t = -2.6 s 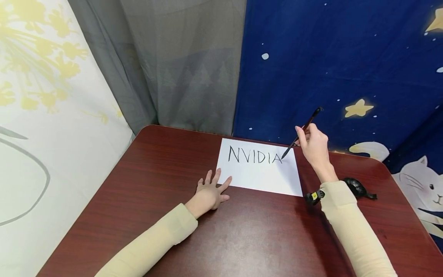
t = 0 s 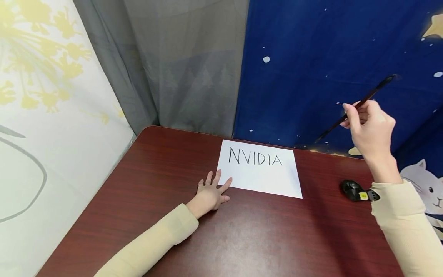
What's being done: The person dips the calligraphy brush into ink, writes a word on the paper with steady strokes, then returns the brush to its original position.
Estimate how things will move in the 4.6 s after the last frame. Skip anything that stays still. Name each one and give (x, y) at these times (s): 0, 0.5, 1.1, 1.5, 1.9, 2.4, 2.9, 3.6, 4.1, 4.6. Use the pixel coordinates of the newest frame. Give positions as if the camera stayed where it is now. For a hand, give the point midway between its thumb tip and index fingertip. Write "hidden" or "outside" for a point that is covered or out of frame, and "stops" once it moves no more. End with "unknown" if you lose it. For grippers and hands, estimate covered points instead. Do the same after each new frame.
dark calligraphy brush: (355, 109) (378, 108) (398, 112) (408, 114) (414, 118) (413, 124) (407, 139) (396, 160) (392, 168) (388, 176)
right hand: (347, 104) (369, 105) (391, 107) (397, 110) (405, 112) (404, 116) (399, 129) (395, 148) (387, 155) (384, 162)

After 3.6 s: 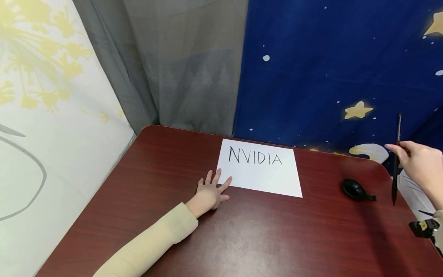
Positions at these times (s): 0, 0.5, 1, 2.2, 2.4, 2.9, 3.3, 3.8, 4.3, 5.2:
dark calligraphy brush: (397, 159) (393, 168) (389, 176) (376, 189) (376, 189) (372, 190) (371, 191) stops
right hand: (395, 147) (388, 155) (384, 161) (368, 177) (365, 178) (361, 179) (360, 181) (359, 182) stops

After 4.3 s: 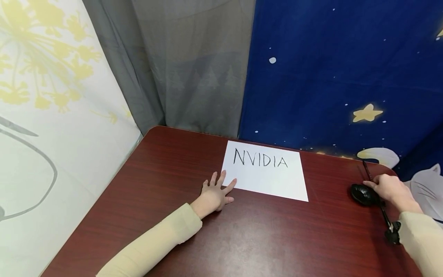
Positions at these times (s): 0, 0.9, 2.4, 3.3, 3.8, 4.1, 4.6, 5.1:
dark calligraphy brush: (378, 197) (378, 199) hidden (380, 206) stops

